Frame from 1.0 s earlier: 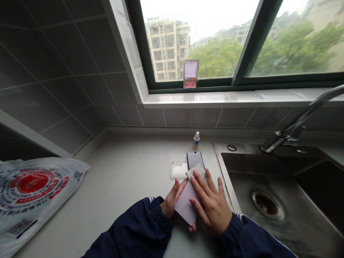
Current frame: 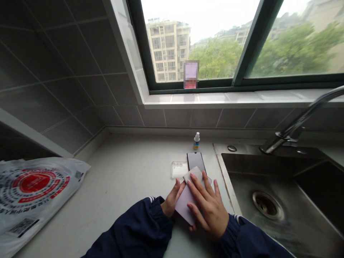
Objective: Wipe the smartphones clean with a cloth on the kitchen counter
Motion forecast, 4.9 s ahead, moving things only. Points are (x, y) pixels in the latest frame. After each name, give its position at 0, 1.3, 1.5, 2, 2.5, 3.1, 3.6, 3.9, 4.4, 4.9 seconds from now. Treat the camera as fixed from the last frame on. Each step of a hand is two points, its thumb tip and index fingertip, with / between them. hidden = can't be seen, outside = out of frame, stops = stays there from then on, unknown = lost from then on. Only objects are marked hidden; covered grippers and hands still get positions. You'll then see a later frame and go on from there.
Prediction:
lilac smartphone: (192, 199) (192, 200) (191, 201) (192, 199) (191, 199) (191, 199) (191, 199) (191, 200) (191, 199) (188, 187)
small white cloth: (193, 176) (196, 174) (198, 172) (196, 175) (198, 175) (198, 175) (198, 176) (200, 174) (194, 178) (180, 196)
left hand: (177, 178)/(196, 174) (180, 179)/(198, 175) (180, 178)/(198, 175) (179, 177)/(198, 175) (179, 177)/(198, 174) (179, 177)/(199, 176) (179, 177)/(198, 176) (180, 179)/(198, 175) (178, 178)/(197, 176) (170, 172)/(191, 172)
right hand: (192, 202)/(188, 181) (196, 196)/(192, 178) (200, 190)/(198, 172) (195, 197)/(190, 179) (196, 195)/(192, 177) (196, 196)/(192, 179) (196, 196)/(193, 178) (198, 194)/(195, 175) (192, 203)/(188, 183) (180, 227)/(172, 206)

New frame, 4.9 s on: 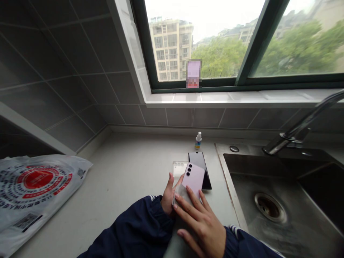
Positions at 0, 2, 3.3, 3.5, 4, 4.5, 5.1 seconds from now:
lilac smartphone: (190, 186) hidden (194, 201) (193, 197) (190, 189) (186, 183) (182, 179)
small white cloth: (181, 196) (189, 187) (204, 173) (205, 175) (204, 181) (197, 182) (186, 193)
right hand: (181, 227)/(173, 205) (193, 209)/(184, 193) (209, 190)/(206, 172) (209, 190)/(206, 172) (207, 192)/(207, 173) (202, 201)/(196, 182) (194, 212)/(184, 203)

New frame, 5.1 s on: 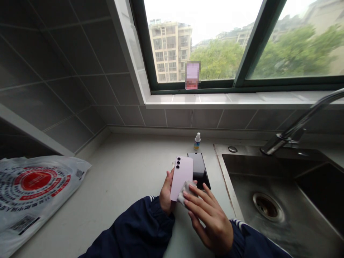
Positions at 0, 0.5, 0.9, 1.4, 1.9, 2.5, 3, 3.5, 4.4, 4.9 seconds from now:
lilac smartphone: (182, 179) (183, 181) (185, 184) (182, 180) (188, 186) (192, 198) (194, 197) (191, 189) (188, 185) (188, 185)
small white cloth: (185, 193) (185, 197) (182, 199) (187, 196) (195, 191) (199, 178) (186, 195) (182, 201) (187, 206) (188, 205)
left hand: (170, 171)/(183, 166) (168, 172)/(185, 167) (169, 173)/(183, 166) (168, 170)/(183, 165) (174, 173)/(191, 170) (178, 180)/(201, 184) (178, 180)/(203, 188) (175, 174)/(199, 180) (175, 174)/(194, 174) (178, 175)/(197, 178)
right hand: (194, 212)/(184, 203) (191, 209)/(186, 205) (190, 211)/(183, 206) (192, 207)/(187, 197) (203, 196)/(194, 191) (204, 191)/(201, 173) (191, 208)/(183, 194) (186, 215)/(177, 208) (186, 219)/(181, 216) (186, 219)/(180, 214)

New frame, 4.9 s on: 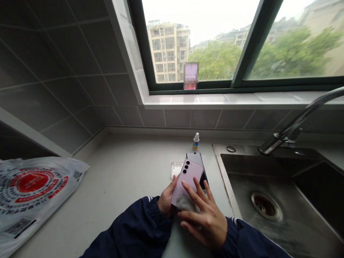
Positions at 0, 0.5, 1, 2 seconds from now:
lilac smartphone: (187, 185) (188, 188) (191, 197) (182, 183)
small white cloth: (187, 205) (190, 194) (203, 184) (201, 188)
left hand: (176, 175)/(196, 178) (174, 176)/(188, 169) (178, 180)/(195, 174) (177, 180)/(187, 172)
right hand: (185, 219)/(179, 214) (194, 201)/(187, 185) (203, 189)/(203, 170) (206, 186)/(204, 179)

